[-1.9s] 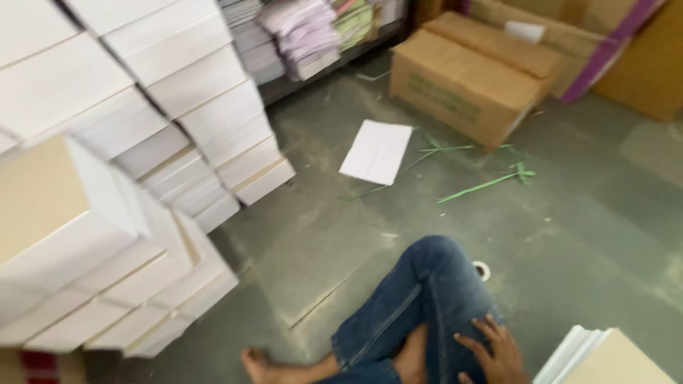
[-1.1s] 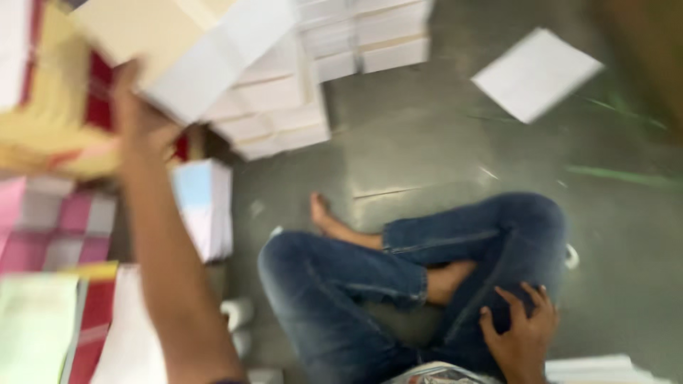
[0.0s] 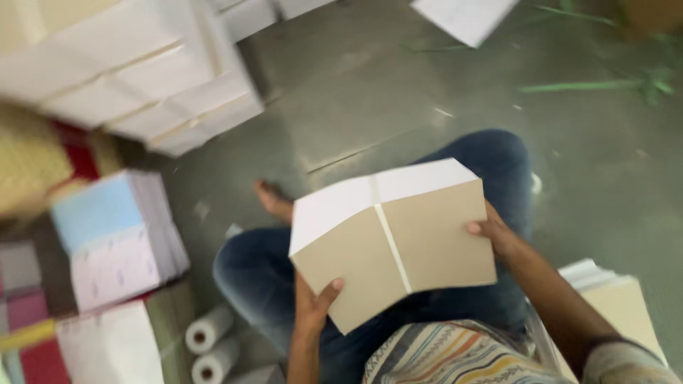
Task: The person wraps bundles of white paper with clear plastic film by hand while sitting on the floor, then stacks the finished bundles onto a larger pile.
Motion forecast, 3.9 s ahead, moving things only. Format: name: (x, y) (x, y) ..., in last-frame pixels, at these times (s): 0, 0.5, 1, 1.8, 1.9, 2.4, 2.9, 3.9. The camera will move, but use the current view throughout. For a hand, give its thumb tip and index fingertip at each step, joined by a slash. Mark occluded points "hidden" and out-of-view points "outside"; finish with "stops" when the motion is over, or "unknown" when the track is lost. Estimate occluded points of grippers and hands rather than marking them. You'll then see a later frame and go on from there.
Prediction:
white paper bundle with beige covers: (391, 237) (335, 139) (337, 143) (335, 145) (336, 141) (337, 154) (315, 174) (332, 160)
left hand: (336, 278)/(318, 254) (304, 193)/(279, 169) (306, 207)/(262, 152) (316, 192)/(248, 137) (348, 182)/(294, 116) (373, 163)/(342, 116) (317, 194)/(260, 174) (295, 213)/(260, 171)
right hand: (466, 225)/(448, 190) (398, 147)/(393, 81) (399, 149)/(377, 94) (383, 157)/(372, 98) (384, 159)/(374, 99) (380, 161)/(388, 94) (349, 145)/(332, 132) (391, 164)/(378, 132)

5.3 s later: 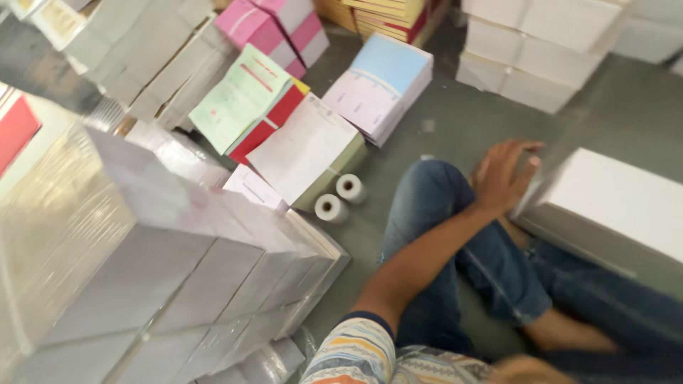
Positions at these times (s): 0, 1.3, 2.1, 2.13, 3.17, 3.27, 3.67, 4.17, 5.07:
roll of clear plastic film: hidden outside (562, 281) (558, 277) (566, 280) (570, 283) (572, 274) (551, 278) outside
left hand: (534, 161)/(533, 145) (519, 134)/(520, 126) (562, 256)/(580, 252) (555, 252)/(576, 249) (544, 258)/(541, 260) (543, 252)/(539, 255) (515, 238)/(518, 231) (542, 243)/(530, 239) (495, 83)/(489, 73)
right hand: (457, 297)/(461, 244) outside (526, 313)/(582, 274) (519, 311)/(585, 266) (530, 299)/(619, 278) (531, 301)/(626, 282) (531, 294)/(607, 275) (530, 281)/(581, 250) outside

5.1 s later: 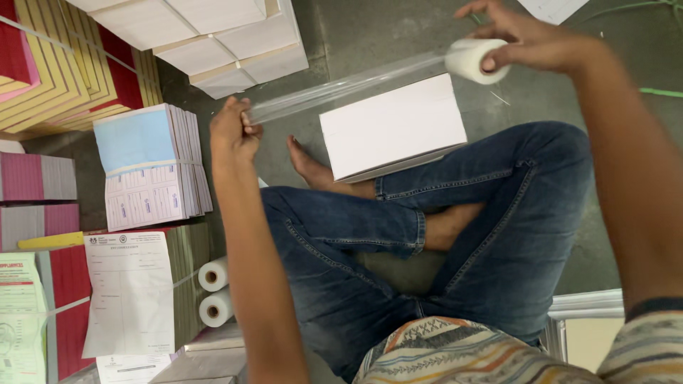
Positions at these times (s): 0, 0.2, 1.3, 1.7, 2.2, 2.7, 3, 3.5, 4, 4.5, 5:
white paper bundle with beige covers: (393, 129) (393, 129) (393, 137) (403, 133) (405, 128) (403, 127) (398, 127) (403, 125) (397, 125) (392, 130) (395, 145)
roll of clear plastic film: (477, 61) (476, 75) (489, 160) (400, 199) (388, 194) (386, 204) (386, 209) (347, 205) (298, 99) (334, 81) (351, 91)
left hand: (245, 101)/(235, 95) (250, 129)/(248, 128) (360, 177)/(334, 163) (377, 179)/(344, 165) (408, 198)/(333, 165) (412, 213)/(347, 177) (411, 219)/(337, 176) (358, 211)/(310, 190) (294, 97)/(296, 92) (312, 86)/(334, 79) (371, 116)/(319, 56)
right hand: (481, 74)/(461, 12) (474, 85)/(453, 44) (485, 159)/(492, 122) (401, 199)/(415, 171) (381, 215)/(390, 200) (341, 195)/(354, 188) (352, 189)/(354, 182) (372, 182)/(372, 173) (369, 186)/(370, 178) (364, 75)/(367, 35) (341, 100)/(327, 82)

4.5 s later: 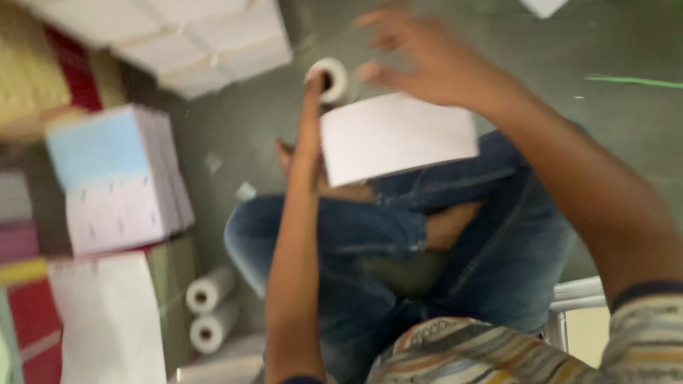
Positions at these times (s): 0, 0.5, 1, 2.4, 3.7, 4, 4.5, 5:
white paper bundle with beige covers: (398, 139) (399, 153) (396, 151) (388, 131) (417, 161) (416, 179) (403, 182) (406, 185)
roll of clear plastic film: (330, 81) (351, 93) (514, 89) (425, 186) (320, 185) (338, 206) (416, 206) (484, 171)
left hand: (306, 86)/(329, 78) (374, 123)/(319, 57) (378, 124)/(356, 116) (414, 185)/(410, 169) (324, 184)/(302, 179) (362, 229)/(291, 177) (428, 237)/(397, 167) (434, 222)/(406, 166)
right hand: (370, 80)/(371, 35) (341, 105)/(323, 83) (510, 88)/(487, 61) (428, 189)/(453, 146) (409, 206)/(411, 153) (423, 267)/(427, 275) (439, 257)/(458, 194) (491, 205)/(453, 138)

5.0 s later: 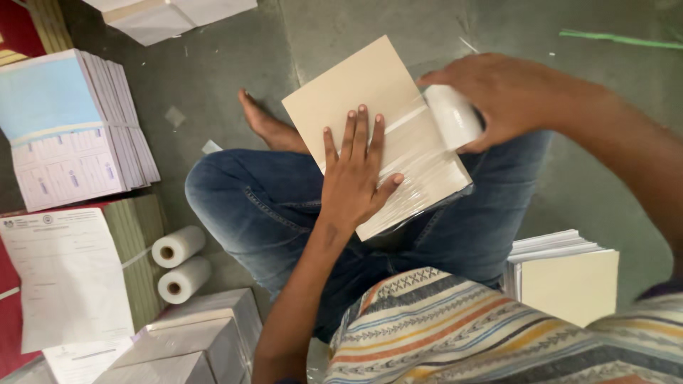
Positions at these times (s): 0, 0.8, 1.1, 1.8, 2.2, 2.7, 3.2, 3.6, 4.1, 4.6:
white paper bundle with beige covers: (376, 137) (369, 141) (365, 147) (394, 173) (371, 76) (359, 82) (353, 93) (355, 96) (346, 110) (346, 110)
roll of clear plastic film: (452, 115) (443, 120) (437, 118) (490, 165) (509, 74) (450, 81) (411, 97) (423, 45) (316, 59) (315, 51)
left hand: (405, 172)/(375, 116) (360, 168)/(293, 147) (352, 168)/(292, 142) (324, 142)/(322, 125) (366, 138)/(246, 52) (358, 129)/(271, 23) (386, 141)/(373, 36) (386, 132)/(368, 49) (297, 50)/(285, 51) (328, 50)/(323, 26)
right hand: (460, 151)/(421, 82) (388, 110)/(381, 75) (383, 101)/(382, 64) (440, 158)/(447, 73) (458, 131)/outside (417, 127)/(429, 24) (410, 61)/(388, 84) (417, 54)/(425, 37) (313, 56)/(304, 77) outside/(331, 2)

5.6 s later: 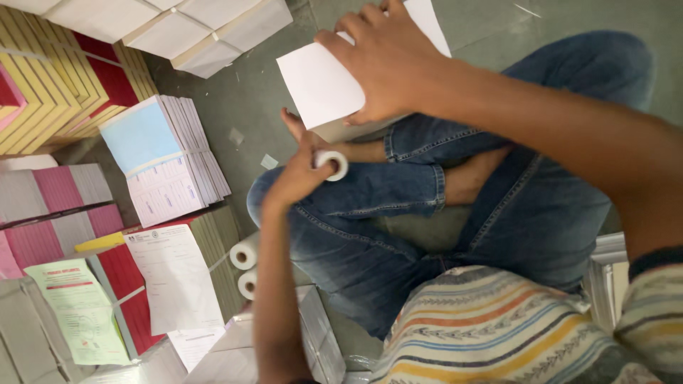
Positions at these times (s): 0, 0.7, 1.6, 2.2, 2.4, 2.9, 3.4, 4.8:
white paper bundle with beige covers: (363, 66) (360, 77) (367, 79) (369, 86) (365, 79) (365, 88) (352, 110) (370, 65)
roll of clear plastic film: (331, 165) (353, 146) (353, 150) (369, 162) (419, 142) (386, 1) (367, 39) (362, 153)
left hand: (336, 167)/(316, 127) (353, 136)/(331, 115) (351, 144)/(340, 123) (420, 123)/outside (409, 114)/(386, 17) (405, 129)/(366, 37) (359, 50)/(356, 37) (363, 153)/(345, 115)
right hand: (356, 121)/(324, 33) (344, 138)/(321, 49) (364, 170)/(378, 142) (365, 164)/(374, 124) (414, 149)/(422, 115) (379, 11)/outside (370, 27)/(359, 30) (347, 136)/(318, 41)

